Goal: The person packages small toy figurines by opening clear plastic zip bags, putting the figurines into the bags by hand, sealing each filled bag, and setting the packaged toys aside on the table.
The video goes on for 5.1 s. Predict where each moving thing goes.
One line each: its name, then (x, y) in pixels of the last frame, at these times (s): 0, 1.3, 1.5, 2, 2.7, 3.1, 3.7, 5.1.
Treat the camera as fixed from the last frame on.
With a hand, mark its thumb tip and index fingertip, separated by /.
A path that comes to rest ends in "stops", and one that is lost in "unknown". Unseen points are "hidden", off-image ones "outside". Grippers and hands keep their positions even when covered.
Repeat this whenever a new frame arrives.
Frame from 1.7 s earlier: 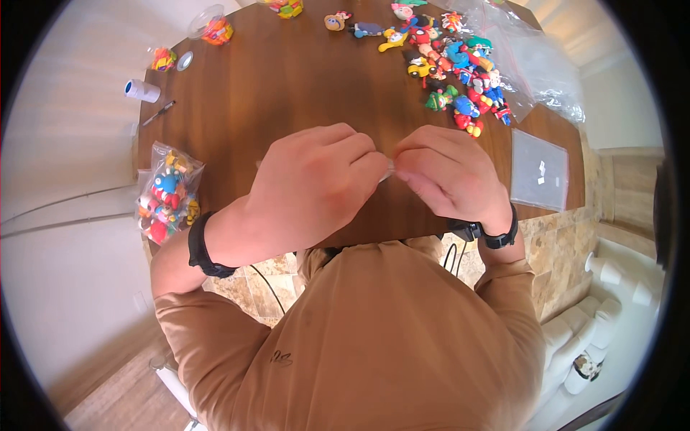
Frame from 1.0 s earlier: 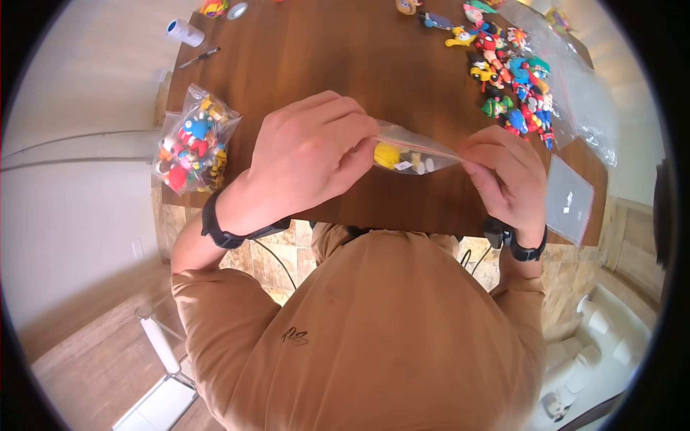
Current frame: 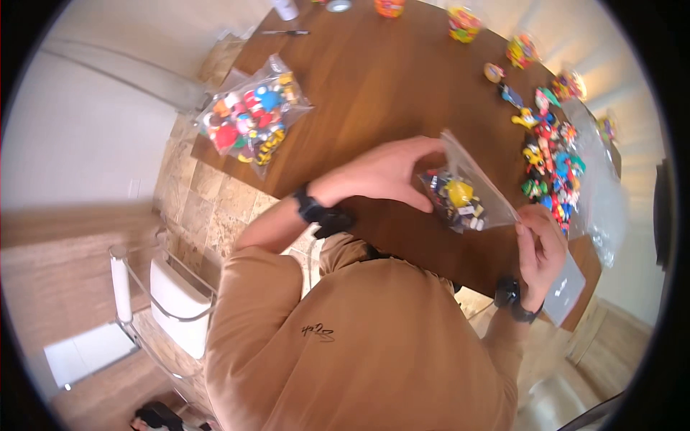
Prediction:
clear zip bag of figurines with a yellow-headed toy: (466, 194) (310, 96) (312, 96) (310, 99) stops
clear plastic zip bag: (565, 289) (565, 289) (565, 289) (576, 289) (443, 169) (452, 165) (455, 169) (453, 158)
blue spiky-haired figurine: (545, 206) (545, 206) (545, 206) (545, 206) (545, 206) (545, 206) (545, 206) (483, 188)
left hand: (426, 204)/(449, 157) (326, 126)/(321, 95) (324, 126)/(321, 92) unknown
right hand: (518, 225)/(522, 221) (578, 289)/(587, 285) (569, 305)/(578, 310) (568, 318)/(571, 319) (461, 227)/(473, 214) (452, 225)/(462, 216) (471, 211)/(476, 213) (478, 195)/(494, 187)

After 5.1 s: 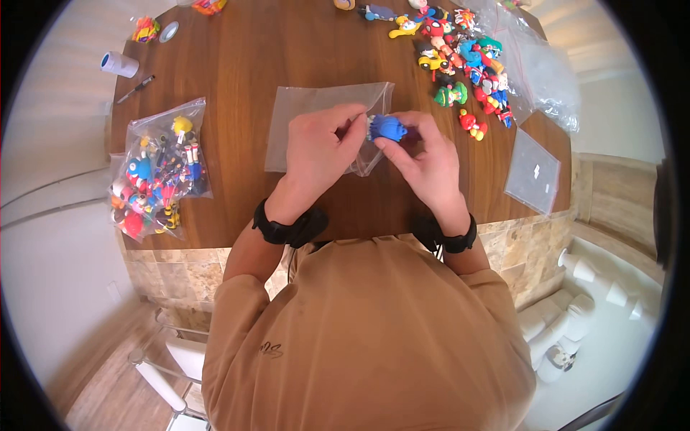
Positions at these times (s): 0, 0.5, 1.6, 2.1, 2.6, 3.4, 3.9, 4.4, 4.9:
clear plastic zip bag: (327, 121) (313, 120) (314, 125) (316, 117) (314, 125) (306, 124) (309, 125) (305, 123) (299, 120)
blue spiky-haired figurine: (385, 128) (348, 120) (352, 120) (359, 134) (359, 134) (353, 125) (353, 126) (353, 127) hidden
green figurine: (451, 95) (451, 95) (360, 135) (353, 149) (350, 161) hidden hidden hidden hidden
red and gold figurine: (472, 125) (472, 125) (472, 125) (444, 135) (409, 150) (290, 118) (297, 118) (293, 116) (288, 113)
yellow and black figurine: (433, 62) (433, 62) (433, 62) (433, 62) (433, 62) (433, 62) (426, 63) (399, 121) (329, 103)
left hand: (360, 119)/(361, 111) (340, 112)/(342, 103) (339, 111)/(340, 104) (348, 122)/(349, 117) (346, 123)/(345, 121) (342, 122)/(345, 121) (351, 126)/(351, 124) (344, 116)/(341, 111) (342, 116)/(345, 110)
right hand: (379, 142)/(395, 123) (389, 137)/(378, 116) (369, 135)/(372, 133) (457, 130)/(455, 109) (410, 159)/(413, 140) (394, 120)/(384, 104) (434, 82)/(434, 58) (412, 132)/(412, 119) (347, 121)/(346, 105)

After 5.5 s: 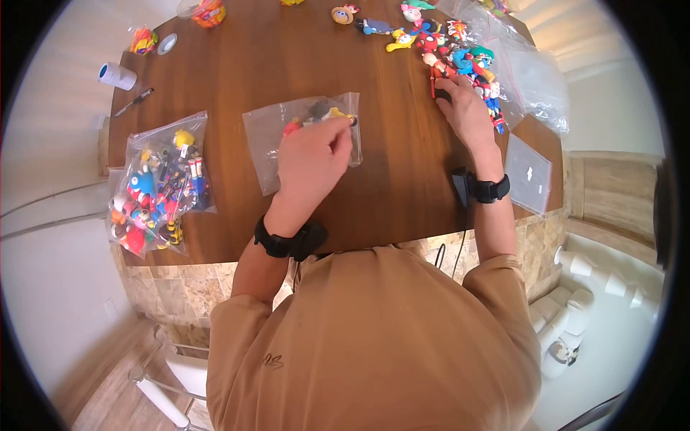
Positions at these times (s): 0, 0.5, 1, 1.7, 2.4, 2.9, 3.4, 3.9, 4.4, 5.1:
clear plastic zip bag: (302, 138) (301, 138) (297, 140) (313, 130) (336, 147) (356, 145) (359, 145) (368, 143) (366, 146) (363, 146)
red and gold figurine: (292, 127) (292, 129) (291, 130) (296, 127) (316, 120) (326, 123) (326, 125) (339, 123) stops
yellow and black figurine: (335, 113) (347, 124) hidden hidden (335, 133) (347, 134) (349, 134) stops
orange figurine with black hair and red staff: (438, 75) (417, 115) (323, 124) (315, 136) (305, 151) (322, 155) (327, 156) (343, 157) (336, 158) (343, 159)
bald figurine in orange outfit: hidden (440, 76) (440, 76) (440, 76) (440, 76) (436, 75) (448, 133) (380, 154) (385, 160) hidden
turquoise creature figurine: (461, 60) (461, 60) (461, 60) (461, 60) (461, 60) (461, 60) (461, 60) (461, 60) (443, 70) (448, 151)
left hand: (346, 134)/(347, 128) (338, 125)/(337, 117) (347, 132)/(352, 123) (321, 157)/(327, 134) (341, 182)/(340, 175) (389, 193)/(382, 189) (391, 174)/(383, 177) (407, 179)/(400, 176) (402, 190)/(396, 187) (407, 186)/(402, 182)
right hand: (439, 103)/(439, 84) (442, 119)/(428, 106) (351, 133)/(345, 132) (363, 101)/(354, 92) (394, 119)/(383, 107) (440, 92)/(434, 68) (457, 149)/(445, 130) (403, 162)/(401, 161) (434, 81)/(430, 62) (409, 178)/(402, 148)

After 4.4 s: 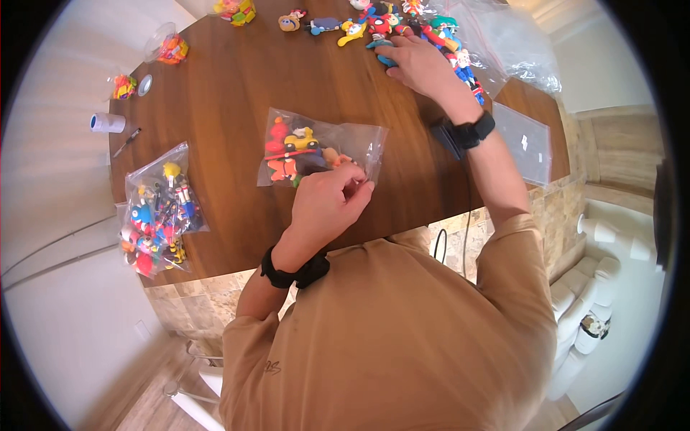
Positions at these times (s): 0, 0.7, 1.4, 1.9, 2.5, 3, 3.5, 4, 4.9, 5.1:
clear plastic zip bag: (321, 149) (317, 149) (334, 153) (300, 155) (294, 169) (314, 175) (348, 179) (346, 180) (342, 179) (336, 179)
yellow and black figurine: (301, 139) (303, 139) (303, 149) (269, 169) (267, 185) hidden hidden hidden hidden hidden
orange figurine with black hair and red staff: (285, 168) (288, 169) (307, 171) hidden hidden hidden hidden hidden hidden hidden
bald figurine in orange outfit: (339, 159) hidden hidden (307, 153) (310, 165) (314, 171) hidden hidden hidden hidden
turquoise creature figurine: (383, 52) (359, 143) (358, 152) (232, 218) (224, 252) (223, 270) (302, 238) (322, 227) (312, 216) (308, 212)
left hand: (366, 185)/(359, 184) (371, 180)/(365, 177) (357, 120)/(356, 121) (258, 148)/(262, 140) (237, 162)/(235, 134) (306, 187)/(311, 131) (343, 163)/(331, 164) (350, 166)/(332, 159) (351, 153)/(348, 144) (345, 149)/(343, 139)
right hand: (393, 65)/(383, 46) (373, 171)/(358, 143) (384, 182)/(389, 173) (367, 157)/(374, 144) (382, 169)/(382, 159) (386, 175)/(373, 167) (388, 165)/(382, 150) (383, 162)/(382, 155) (373, 149)/(372, 144) (367, 146)/(367, 140)

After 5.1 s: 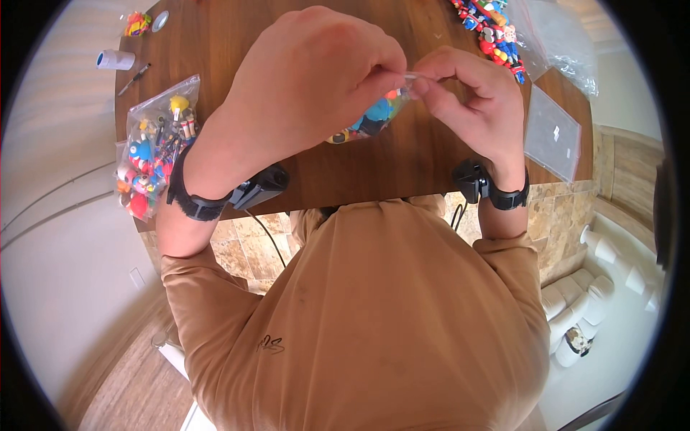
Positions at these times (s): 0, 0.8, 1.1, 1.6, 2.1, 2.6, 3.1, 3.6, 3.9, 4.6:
clear plastic zip bag: (376, 114) (370, 108) (373, 106) (383, 103) (388, 98) (375, 99) (347, 99) (331, 95) (349, 96) (367, 79)
yellow and black figurine: hidden hidden hidden hidden hidden hidden (305, 121) (306, 120) (322, 120) hidden
bald figurine in orange outfit: hidden hidden hidden hidden hidden hidden (349, 84) (348, 82) (362, 81) (376, 61)
turquoise creature figurine: (377, 112) (368, 105) (372, 102) hidden hidden hidden (338, 106) (334, 106) (364, 100) (365, 90)
left hand: (394, 80)/(393, 69) (386, 73)/(381, 62) (381, 72)/(375, 59) (378, 69)/(378, 63) (381, 71)/(383, 66) (347, 75)/(350, 69) (268, 88)/(267, 81) (234, 89)/(232, 85) (298, 129)/(294, 75) (366, 128)/(357, 70)
right hand: (417, 84)/(416, 79) (411, 75)/(409, 70) (412, 74)/(409, 67) (412, 76)/(410, 69) (410, 78)/(413, 77) (409, 78)/(411, 77) (415, 83)/(418, 78) (423, 83)/(424, 73) (427, 79)/(427, 70) (380, 139)/(376, 103)

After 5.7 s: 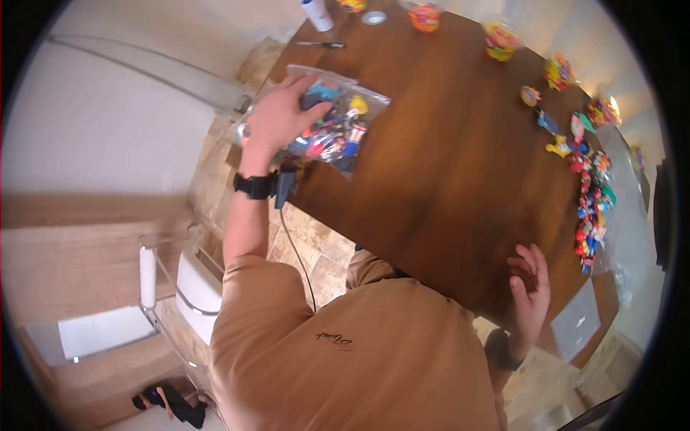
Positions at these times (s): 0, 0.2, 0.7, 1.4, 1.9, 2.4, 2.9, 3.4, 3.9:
clear plastic zip bag: (307, 99) (314, 98) (321, 97) (325, 93) (312, 111) stops
clear plastic zip bag: (577, 321) (577, 321) (575, 321) (588, 341) (582, 279) (526, 214) (500, 115) (449, 134) (461, 129)
red and blue Spider-Man figurine: (580, 162) (580, 162) (580, 162) (580, 162) (580, 162) (580, 162) (580, 162) (586, 158) (487, 182)
left hand: (327, 106)/(311, 81) (324, 106)/(314, 80) (323, 101)/(317, 77) (327, 102)/(316, 74) (385, 141)/(380, 107) (504, 219)/(500, 217) (472, 146)/(471, 138) (457, 164)/(457, 160) (472, 161)/(470, 159)
right hand: (512, 277)/(532, 243) (511, 283)/(531, 252) (585, 345)/(589, 350) (587, 366)/(587, 366) (571, 291)/(574, 285) (500, 229)/(512, 237) (541, 181)/(544, 168) (571, 162)/(585, 150) (489, 185)/(494, 170)

